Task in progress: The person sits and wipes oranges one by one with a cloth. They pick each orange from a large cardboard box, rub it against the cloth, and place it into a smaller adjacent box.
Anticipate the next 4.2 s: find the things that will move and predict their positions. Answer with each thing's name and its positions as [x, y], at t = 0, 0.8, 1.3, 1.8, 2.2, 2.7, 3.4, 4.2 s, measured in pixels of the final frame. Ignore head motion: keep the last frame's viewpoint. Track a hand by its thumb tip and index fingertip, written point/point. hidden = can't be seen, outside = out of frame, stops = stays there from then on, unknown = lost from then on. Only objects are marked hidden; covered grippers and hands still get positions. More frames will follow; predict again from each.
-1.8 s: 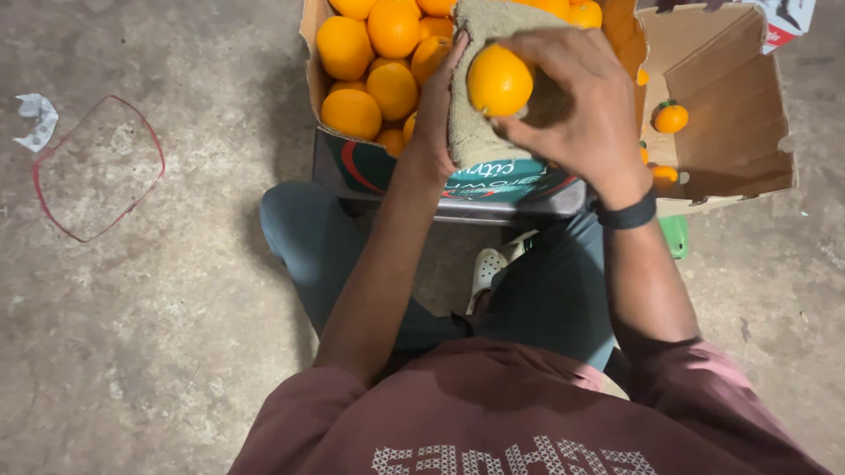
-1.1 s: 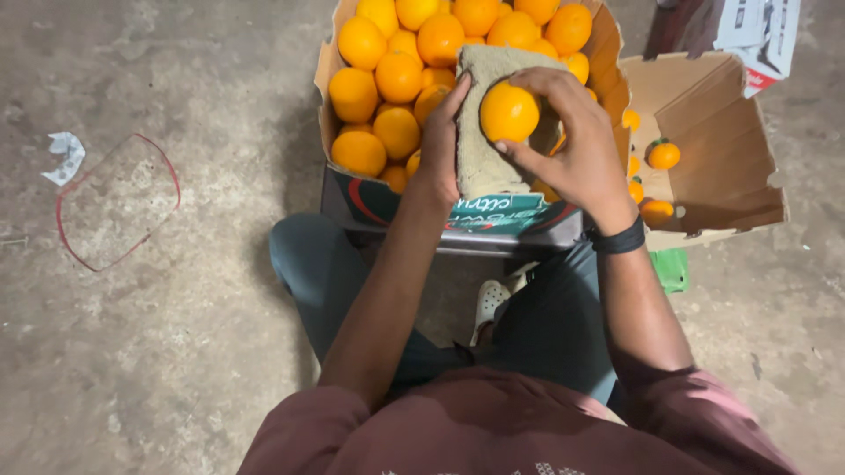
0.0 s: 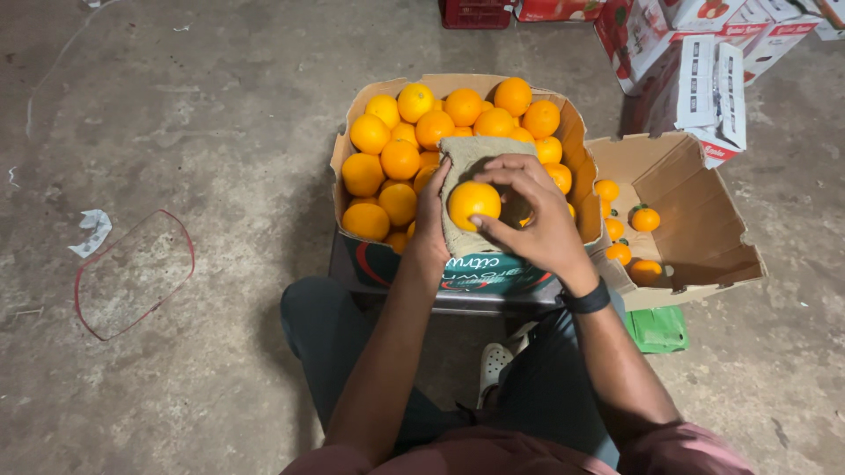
beige cloth: [483, 193] [483, 195] [485, 197] [483, 194] [483, 192] [480, 187] [445, 167] [455, 174]
orange: [474, 206] [476, 203] [478, 188] [485, 183] [476, 199] [672, 169] [620, 206] [620, 206]
left hand: [448, 160]/[478, 155] [447, 163]/[478, 159] [449, 163]/[479, 158] [450, 160]/[481, 156] [447, 160]/[476, 155] [435, 157]/[472, 150] [408, 168]/[434, 150] [411, 167]/[446, 149]
right hand: [474, 225]/[477, 180] [476, 230]/[479, 176] [477, 222]/[477, 179] [481, 211]/[494, 167] [473, 225]/[480, 172] [650, 176]/[691, 157] [518, 141]/[517, 105] [503, 170]/[512, 102]

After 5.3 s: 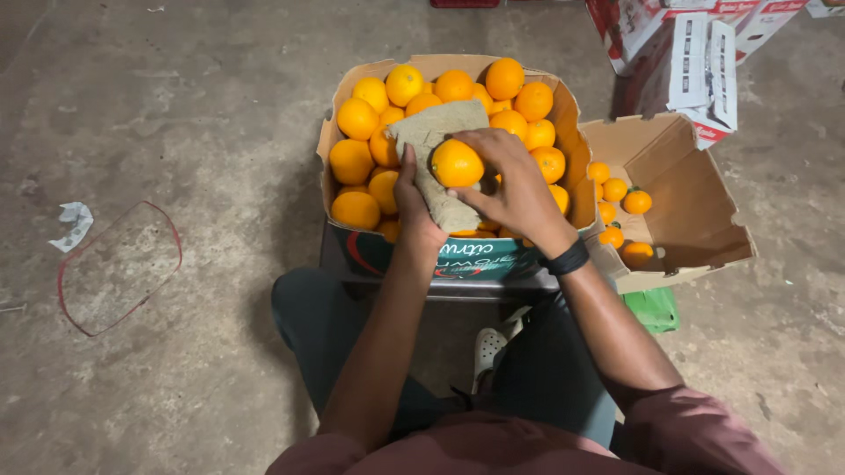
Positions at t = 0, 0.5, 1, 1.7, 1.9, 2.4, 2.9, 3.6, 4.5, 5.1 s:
beige cloth: [446, 161] [445, 156] [457, 163] [458, 163] [454, 161] [459, 172] [447, 164] stops
orange: [458, 164] [453, 161] [454, 181] [454, 182] [455, 170] [450, 181] [452, 157] [455, 160] [467, 176] [467, 169]
left hand: [406, 148]/[442, 132] [403, 147]/[434, 129] [413, 148]/[446, 134] [415, 147]/[460, 145] [412, 148]/[451, 139] [415, 149]/[451, 139] [406, 149]/[439, 132] stops
right hand: [451, 195]/[460, 141] [448, 162]/[460, 138] [455, 158]/[481, 180] [451, 189]/[463, 161] [454, 169]/[465, 139] [459, 160]/[470, 161] [442, 191]/[460, 132] [445, 187]/[459, 134] [472, 188]/[467, 150] [452, 189]/[464, 147]

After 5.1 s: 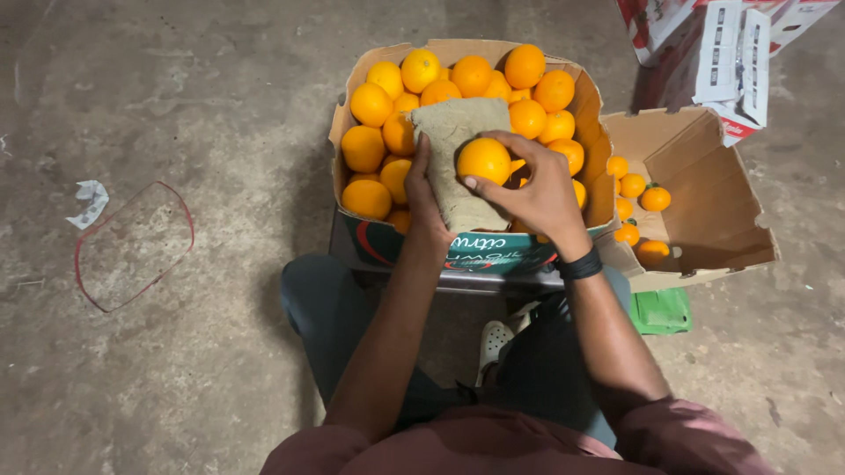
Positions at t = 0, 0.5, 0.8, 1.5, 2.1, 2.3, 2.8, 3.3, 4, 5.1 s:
orange: [485, 164] [495, 151] [480, 171] [476, 159] [468, 158] [472, 164] [475, 163] [465, 158] [468, 151] [465, 174]
right hand: [468, 183]/[482, 140] [486, 152]/[496, 119] [475, 183]/[481, 140] [466, 180]/[482, 136] [606, 306]/[620, 236] [697, 288]/[740, 243] [672, 259]/[707, 209] [457, 183]/[467, 131] [462, 164]/[484, 126] [464, 188]/[472, 150]

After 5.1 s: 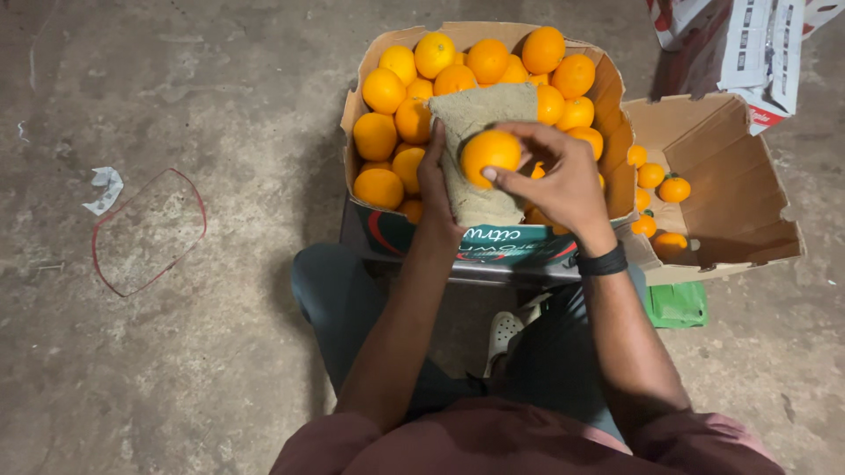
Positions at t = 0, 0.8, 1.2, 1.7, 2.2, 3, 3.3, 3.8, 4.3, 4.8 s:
beige cloth: [486, 150] [491, 154] [485, 154] [485, 154] [503, 164] stops
orange: [491, 158] [480, 181] [503, 135] [493, 153] [501, 150] [502, 156] [504, 149] [495, 167] [507, 155] [517, 152]
left hand: [438, 126]/[475, 115] [445, 127]/[477, 117] [438, 126]/[478, 111] [438, 130]/[473, 115] [466, 126]/[494, 118] [465, 128]/[498, 122] [462, 129]/[490, 117] [464, 131]/[494, 108] [460, 130]/[492, 113] [461, 129]/[489, 116]
right hand: [490, 173]/[500, 133] [487, 176]/[494, 157] [496, 167]/[513, 118] [508, 138]/[517, 129] [497, 142]/[519, 146] [503, 156]/[513, 128] [519, 129]/[530, 135] [511, 149]/[513, 146] [495, 181]/[513, 128] [507, 188]/[519, 120]

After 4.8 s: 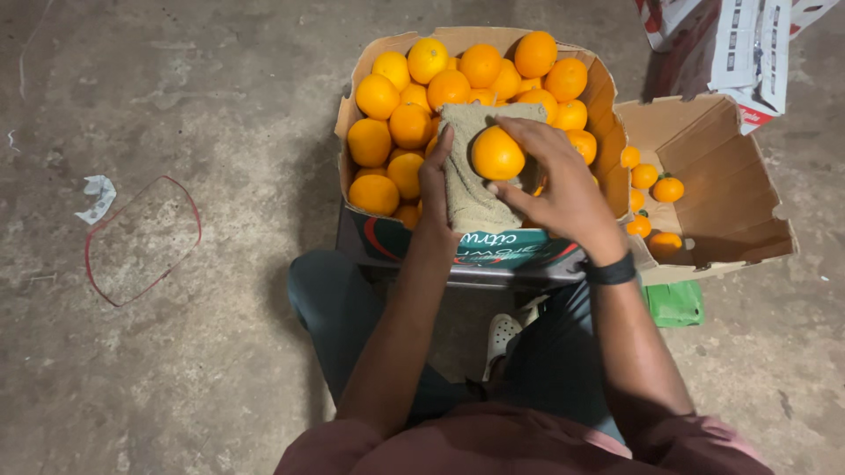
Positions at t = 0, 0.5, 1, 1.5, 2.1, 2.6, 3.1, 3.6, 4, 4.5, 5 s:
beige cloth: [491, 165] [483, 154] [459, 136] [456, 136] [477, 157] [482, 155] [476, 154] [477, 156] [483, 161] stops
orange: [498, 153] [638, 162] hidden hidden [656, 217] stops
orange: hidden hidden [519, 129] [513, 129] [504, 128] [479, 179] [476, 155] [490, 147] [478, 184] [488, 147] [485, 152]
left hand: [447, 130]/[474, 116] [435, 130]/[461, 113] [428, 132]/[443, 113] [414, 135]/[438, 114] [434, 130]/[470, 116] [437, 136]/[461, 122] [433, 133]/[461, 116] [431, 131]/[464, 116] [435, 131]/[466, 119] [435, 129]/[470, 113] [441, 131]/[473, 119]
right hand: [493, 188]/[502, 120] [634, 188]/[654, 146] [651, 144]/[659, 130] [513, 148]/[496, 112] [501, 167]/[515, 106] [484, 175]/[483, 144] [471, 181]/[487, 132] [492, 146]/[502, 116] [472, 196]/[484, 157] [483, 181]/[495, 123] [495, 140]/[506, 126]

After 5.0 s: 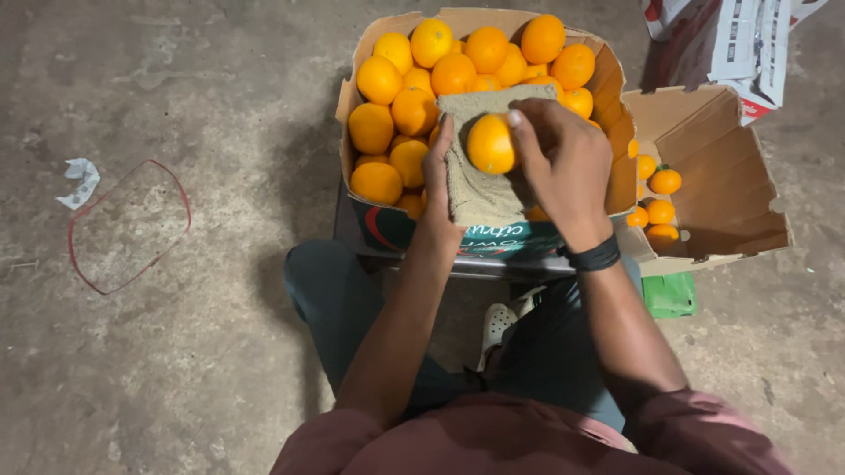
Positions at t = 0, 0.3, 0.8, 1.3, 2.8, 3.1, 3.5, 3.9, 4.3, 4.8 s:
orange: [494, 144] [494, 141] [498, 147] [505, 166] [505, 182] [524, 153] [525, 160] [507, 144] [500, 164] [517, 137]
left hand: [445, 121]/[479, 109] [444, 121]/[479, 111] [438, 116]/[480, 103] [466, 120]/[501, 115] [462, 121]/[494, 110] [454, 119]/[488, 112] [452, 118]/[487, 110] [439, 118]/[476, 104] stops
right hand: [506, 132]/[516, 118] [483, 171]/[505, 113] [515, 142]/[519, 121] [503, 170]/[517, 142] [500, 173]/[504, 147] [539, 131]/[547, 114] [509, 176]/[537, 127] [513, 148]/[535, 118] [498, 168]/[508, 131] [499, 164]/[527, 112]

